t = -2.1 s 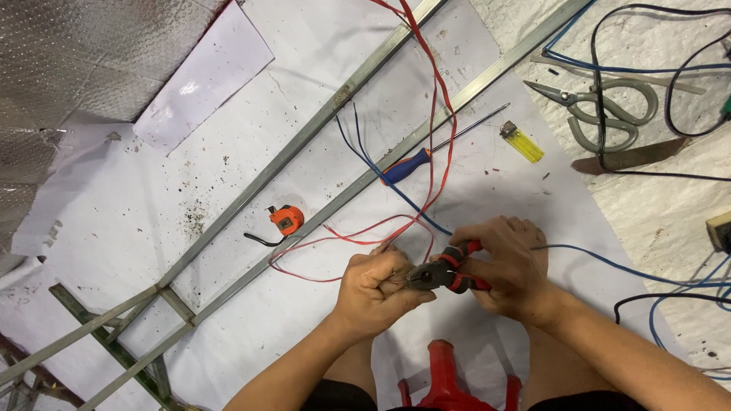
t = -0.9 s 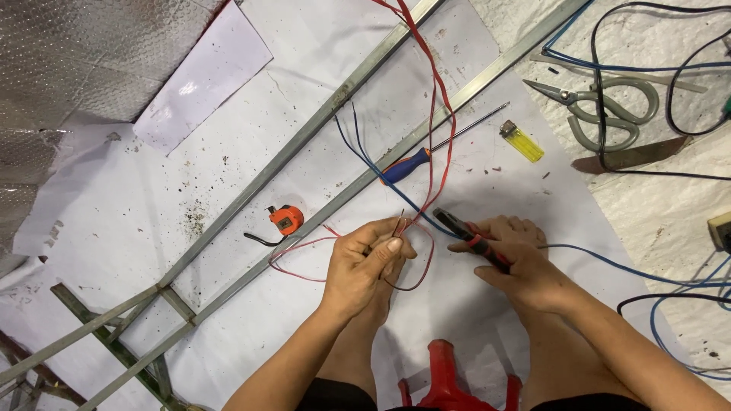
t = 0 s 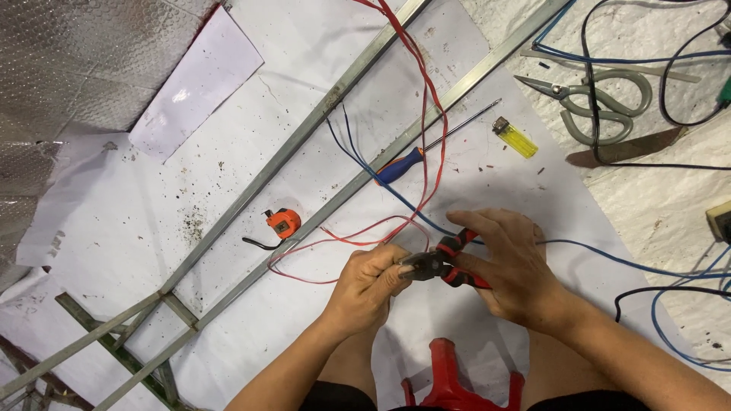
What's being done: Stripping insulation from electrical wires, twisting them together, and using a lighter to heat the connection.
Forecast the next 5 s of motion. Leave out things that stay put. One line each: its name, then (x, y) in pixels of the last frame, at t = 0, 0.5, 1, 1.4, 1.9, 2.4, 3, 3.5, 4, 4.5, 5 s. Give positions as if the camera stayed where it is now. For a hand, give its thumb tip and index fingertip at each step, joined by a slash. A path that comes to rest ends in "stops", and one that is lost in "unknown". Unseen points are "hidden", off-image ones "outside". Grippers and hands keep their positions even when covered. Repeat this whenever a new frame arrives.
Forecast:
red and black pliers: (443, 264) (446, 270) (445, 251) (444, 254) (442, 266) (449, 272) (466, 222) (461, 240) (496, 191) stops
left hand: (412, 262)/(415, 279) (417, 265)/(418, 284) (407, 246)/(408, 253) (409, 251)/(413, 256) (418, 266)/(419, 274) (423, 266)/(425, 271) (400, 240)/(408, 229) (400, 239)/(403, 237) (414, 253)/(415, 235) (436, 260)/(424, 228) (424, 248)/(417, 240)
right hand: (454, 268)/(450, 262) (461, 264)/(457, 253) (455, 263)/(446, 253) (458, 265)/(446, 257) (456, 268)/(451, 268) (463, 258)/(468, 263) (467, 255)/(473, 234) (458, 268)/(455, 247) (509, 221)/(510, 204) (430, 250)/(435, 253) (440, 246)/(437, 243)

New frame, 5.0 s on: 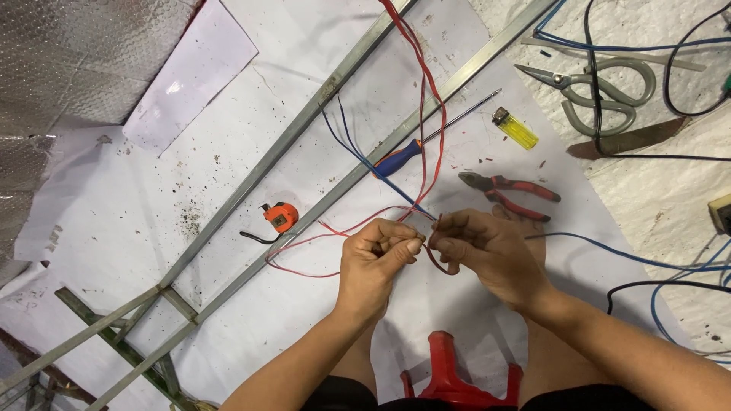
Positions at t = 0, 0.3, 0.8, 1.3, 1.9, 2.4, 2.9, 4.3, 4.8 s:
yellow lighter: (515, 128) (515, 128) (515, 128) (515, 128) (515, 128) (515, 128) (515, 128) (474, 238) (476, 228)
left hand: (421, 243)/(414, 235) (435, 254)/(430, 252) (446, 277)/(445, 289) (446, 259)/(437, 217) (435, 247)/(440, 264) (437, 264)/(443, 263) (433, 250)/(437, 254) (420, 238)/(422, 239) (427, 241)/(430, 242)
right hand: (437, 242)/(434, 238) (442, 235)/(437, 243) (478, 207)/(466, 225) (460, 219)/(454, 222) (450, 243)/(440, 224) (462, 227)/(460, 227) (455, 230)/(457, 234) (464, 215)/(449, 225) (474, 208)/(461, 235)

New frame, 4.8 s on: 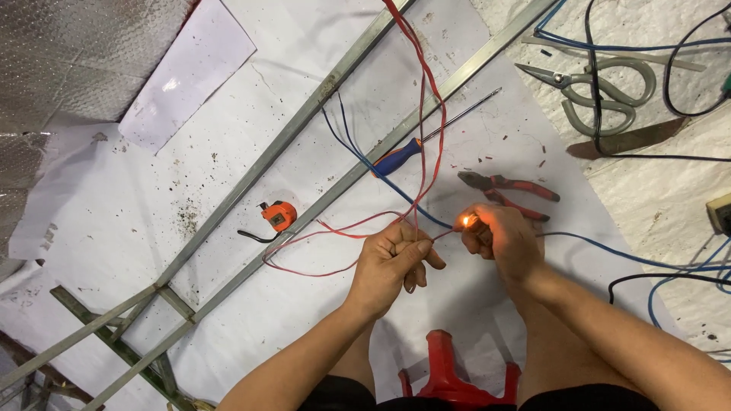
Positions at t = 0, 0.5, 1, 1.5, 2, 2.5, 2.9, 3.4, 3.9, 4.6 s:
yellow lighter: (476, 229) (471, 233) (476, 234) (476, 234) (472, 235) (473, 234) (473, 234) (479, 233) (476, 231) (532, 139)
left hand: (427, 242)/(430, 243) (427, 244)/(430, 247) (427, 242)/(427, 248) (427, 248)/(427, 256) (430, 243)/(428, 254) (423, 239)/(423, 243) (428, 243)/(427, 246) (428, 243)/(428, 255) (431, 251)/(429, 260) (414, 234)/(418, 234)
right hand: (474, 209)/(460, 236) (470, 215)/(456, 245) (467, 217)/(462, 249) (459, 220)/(468, 259) (460, 219)/(466, 255) (463, 216)/(464, 258) (464, 216)/(461, 249) (465, 218)/(466, 257) (460, 217)/(469, 252) (499, 202)/(514, 197)

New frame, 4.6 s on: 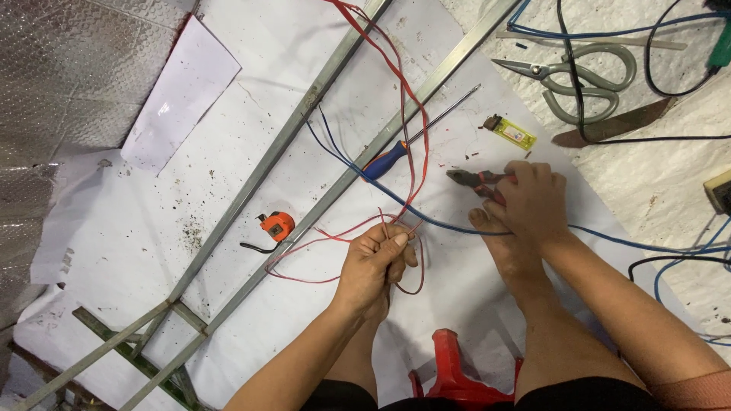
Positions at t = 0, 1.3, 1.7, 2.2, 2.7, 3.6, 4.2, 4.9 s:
red and black pliers: (482, 183) (431, 237) (433, 248) (436, 259) (440, 265) (431, 250) (433, 250) (468, 216)
left hand: (404, 236)/(408, 236) (395, 235)/(394, 238) (404, 248)/(398, 254) (410, 264)/(409, 272) (425, 288)/(407, 276) (421, 264)/(387, 280) (425, 252)/(396, 272) (381, 230)/(384, 226)
right hand: (494, 197)/(508, 191) (459, 263)/(421, 237) (461, 257)/(429, 250) (451, 256)/(443, 256) (439, 260)/(444, 262) (450, 253)/(431, 247) (447, 270)/(424, 254) (478, 253)/(457, 188)

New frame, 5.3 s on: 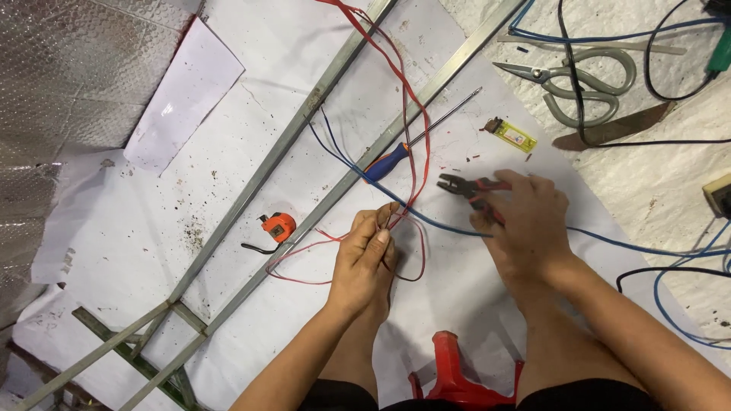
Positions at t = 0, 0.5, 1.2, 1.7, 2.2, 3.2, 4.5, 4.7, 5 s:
red and black pliers: (475, 192) (490, 189) stops
yellow lighter: (512, 135) (500, 129) (457, 229) (456, 236) stops
left hand: (387, 228)/(394, 240) (397, 232)/(402, 228) (414, 246)/(420, 248) (422, 251)/(430, 258) (424, 253)/(431, 260) (430, 252)/(429, 257) stops
right hand: (492, 215)/(487, 198) (509, 135)/(500, 113) (456, 212)/(443, 228) (455, 220)/(433, 245) (454, 220)/(435, 246) (453, 226)/(439, 250) (457, 224)/(451, 248) (452, 227)/(450, 253) (456, 222)/(457, 253)

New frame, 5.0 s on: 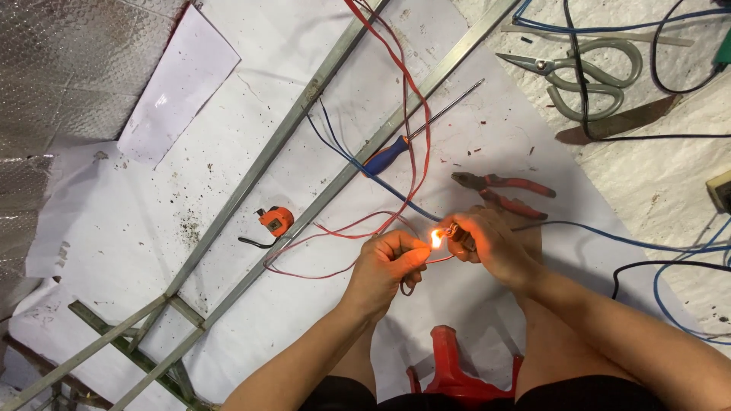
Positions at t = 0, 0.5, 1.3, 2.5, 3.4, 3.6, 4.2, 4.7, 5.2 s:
red and black pliers: (488, 186) (488, 186) (482, 202) (441, 239) (448, 262) (446, 265) (440, 271) (437, 260) (437, 238)
yellow lighter: (458, 235) (468, 200) (515, 149) stops
left hand: (429, 253)/(424, 256) (425, 251)/(423, 254) (412, 241)/(413, 244) (409, 245)/(409, 250) (436, 278)/(421, 270) (433, 284)/(418, 276) (434, 284)/(406, 284) (432, 272)/(383, 288) (429, 245)/(390, 264)
right hand: (454, 219)/(455, 251) (459, 196)/(464, 192) (487, 220)/(501, 221) (472, 250)/(443, 239) (456, 247)/(461, 259) (452, 259)/(450, 265) (450, 270)/(442, 276) (454, 265)/(435, 262) (454, 249)/(436, 242)

